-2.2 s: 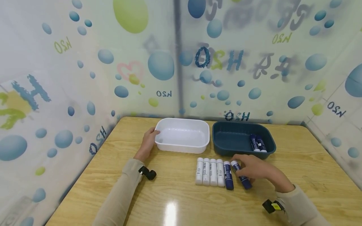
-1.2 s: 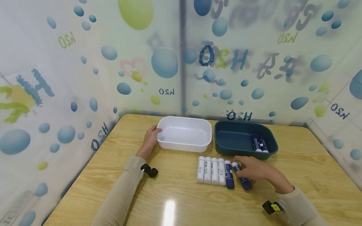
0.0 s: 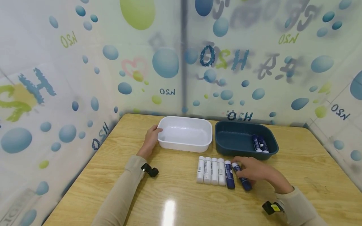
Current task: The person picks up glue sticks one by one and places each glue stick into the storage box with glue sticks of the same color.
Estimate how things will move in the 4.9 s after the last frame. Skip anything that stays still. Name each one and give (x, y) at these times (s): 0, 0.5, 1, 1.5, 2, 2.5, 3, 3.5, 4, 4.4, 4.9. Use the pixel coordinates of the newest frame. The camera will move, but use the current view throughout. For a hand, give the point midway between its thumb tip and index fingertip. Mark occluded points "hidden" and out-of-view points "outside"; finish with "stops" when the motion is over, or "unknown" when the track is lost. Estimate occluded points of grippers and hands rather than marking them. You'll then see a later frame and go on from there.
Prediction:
dark blue glue stick: (242, 177) (242, 176) (242, 176) (242, 176) (244, 175) (245, 171) (251, 157) (252, 140) (250, 140) stops
right hand: (231, 171) (231, 171) (231, 170) (231, 171) (233, 169) (235, 165) (240, 149) (243, 132) (242, 134) (241, 135) (243, 138)

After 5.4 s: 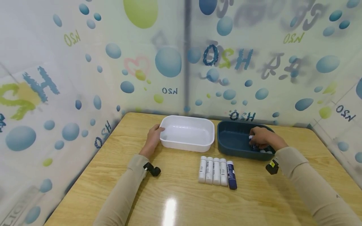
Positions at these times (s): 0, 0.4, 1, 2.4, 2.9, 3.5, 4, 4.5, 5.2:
right hand: (247, 140) (247, 139) (244, 139) (228, 167) (226, 170) stops

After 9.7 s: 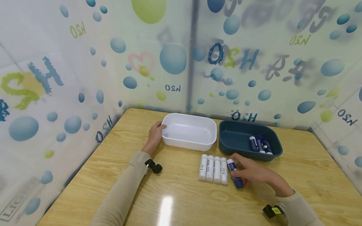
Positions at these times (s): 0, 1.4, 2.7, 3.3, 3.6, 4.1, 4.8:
dark blue glue stick: (235, 174) (231, 167) (227, 167) (222, 150) (222, 141) (224, 132) (237, 126)
right hand: (226, 167) (222, 160) (219, 160) (213, 143) (214, 135) (216, 126) (229, 122)

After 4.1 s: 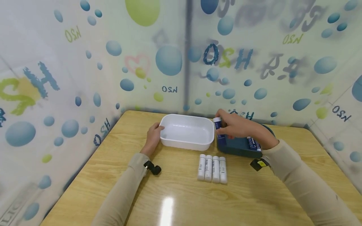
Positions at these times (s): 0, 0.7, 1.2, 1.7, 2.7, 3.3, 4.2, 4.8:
dark blue glue stick: (220, 131) (233, 125) (242, 136) (243, 139) (248, 141) stops
right hand: (213, 126) (226, 121) (236, 132) (237, 136) (234, 133) (224, 152) (219, 161) (217, 163)

